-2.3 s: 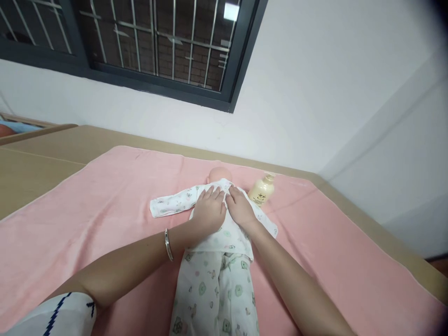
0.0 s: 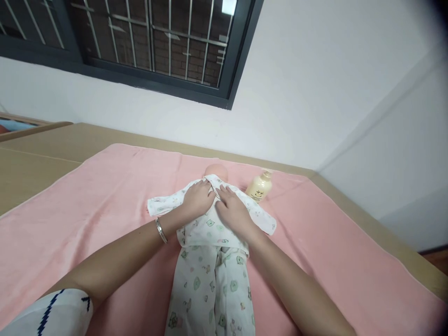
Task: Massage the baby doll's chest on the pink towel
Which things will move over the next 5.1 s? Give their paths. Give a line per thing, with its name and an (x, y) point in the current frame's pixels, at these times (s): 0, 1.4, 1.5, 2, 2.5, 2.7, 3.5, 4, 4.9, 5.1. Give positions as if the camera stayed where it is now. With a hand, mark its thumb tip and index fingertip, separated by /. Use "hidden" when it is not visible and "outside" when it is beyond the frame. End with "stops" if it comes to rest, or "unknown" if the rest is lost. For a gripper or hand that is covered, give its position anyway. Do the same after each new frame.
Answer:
left hand: (212, 191)/(214, 186) (214, 189)/(214, 184) (217, 195)/(216, 185) (214, 191)/(213, 182) (214, 192)/(214, 184) (213, 192)/(214, 184) (213, 193)/(215, 184) (214, 193)/(216, 184) (245, 157)/(257, 167) (235, 160)/(252, 168)
right hand: (219, 200)/(214, 186) (219, 197)/(219, 187) (222, 191)/(219, 185) (221, 195)/(219, 185) (223, 193)/(219, 185) (225, 191)/(222, 185) (223, 190)/(222, 179) (226, 191)/(223, 186) (262, 181)/(260, 168) (261, 177)/(261, 167)

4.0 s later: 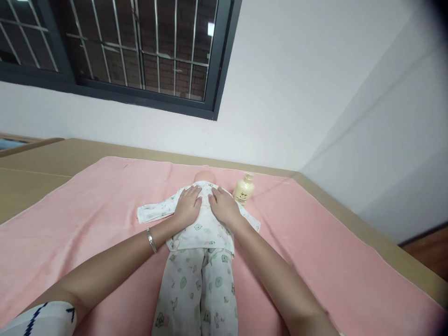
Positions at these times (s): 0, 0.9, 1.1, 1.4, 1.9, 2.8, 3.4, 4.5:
left hand: (200, 197)/(202, 189) (226, 162)/(239, 171) (217, 166)/(234, 172) (205, 169)/(229, 175) unknown
right hand: (211, 195)/(209, 190) (243, 184)/(242, 172) (241, 180)/(242, 171) (214, 186)/(220, 173) (235, 196)/(234, 170) (203, 201)/(194, 186) (204, 199)/(203, 189) (206, 199)/(203, 192)

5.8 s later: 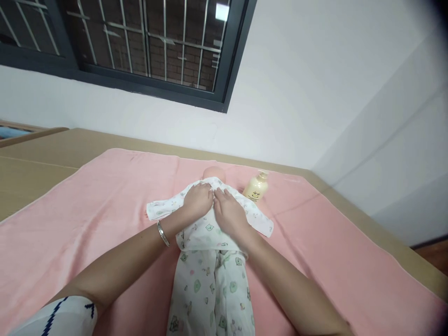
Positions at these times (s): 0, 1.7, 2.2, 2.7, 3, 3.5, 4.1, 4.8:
left hand: (210, 189)/(211, 190) (215, 200)/(215, 198) (217, 202)/(217, 192) (218, 200)/(217, 194) (212, 189)/(212, 190) (211, 191)/(211, 185) (210, 190)/(209, 182) (212, 192)/(212, 186)
right hand: (216, 200)/(214, 189) (220, 195)/(218, 187) (225, 191)/(219, 192) (223, 190)/(219, 191) (219, 196)/(218, 196) (223, 192)/(220, 194) (217, 196)/(214, 185) (219, 207)/(214, 193)

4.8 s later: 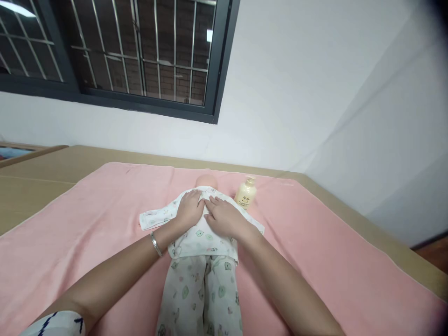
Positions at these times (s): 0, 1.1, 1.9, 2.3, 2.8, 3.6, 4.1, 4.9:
left hand: (202, 199)/(203, 193) (227, 164)/(241, 173) (211, 200)/(207, 190) (219, 197)/(216, 186) (237, 250)/(233, 204) (197, 197)/(203, 193) (198, 194)/(203, 194) (201, 198)/(203, 193)
right hand: (207, 212)/(203, 200) (243, 181)/(246, 175) (220, 199)/(210, 187) (222, 211)/(220, 193) (240, 249)/(243, 197) (207, 200)/(211, 192) (207, 200)/(212, 191) (206, 206)/(214, 196)

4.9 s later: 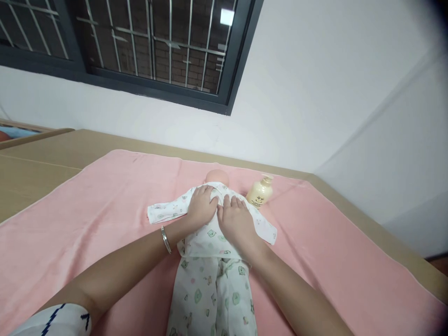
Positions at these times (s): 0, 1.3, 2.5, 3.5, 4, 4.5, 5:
left hand: (214, 195)/(215, 189) (214, 197)/(215, 192) (219, 203)/(220, 192) (214, 197)/(218, 188) (214, 197)/(213, 188) (215, 199)/(219, 191) (217, 201)/(220, 193)
right hand: (220, 204)/(227, 193) (220, 203)/(216, 192) (225, 198)/(216, 193) (220, 201)/(215, 191) (224, 198)/(224, 191) (221, 203)/(219, 191) (223, 200)/(219, 189)

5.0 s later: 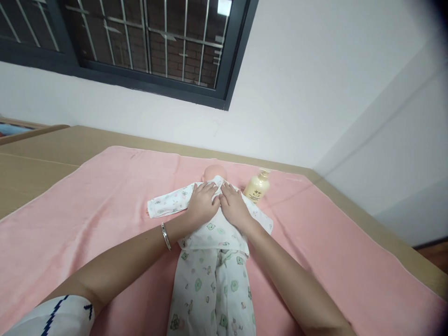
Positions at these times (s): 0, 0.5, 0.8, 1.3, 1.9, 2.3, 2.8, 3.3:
left hand: (215, 195)/(219, 188) (216, 194)/(219, 186) (215, 193)/(215, 185) (212, 193)/(213, 182) (211, 193)/(213, 182) (210, 193)/(213, 183) (241, 163)/(249, 165) (249, 160)/(262, 163)
right hand: (222, 194)/(218, 184) (222, 194)/(217, 182) (220, 196)/(217, 186) (229, 190)/(221, 177) (219, 195)/(213, 183) (220, 196)/(213, 186) (277, 172)/(276, 158) (259, 174)/(255, 168)

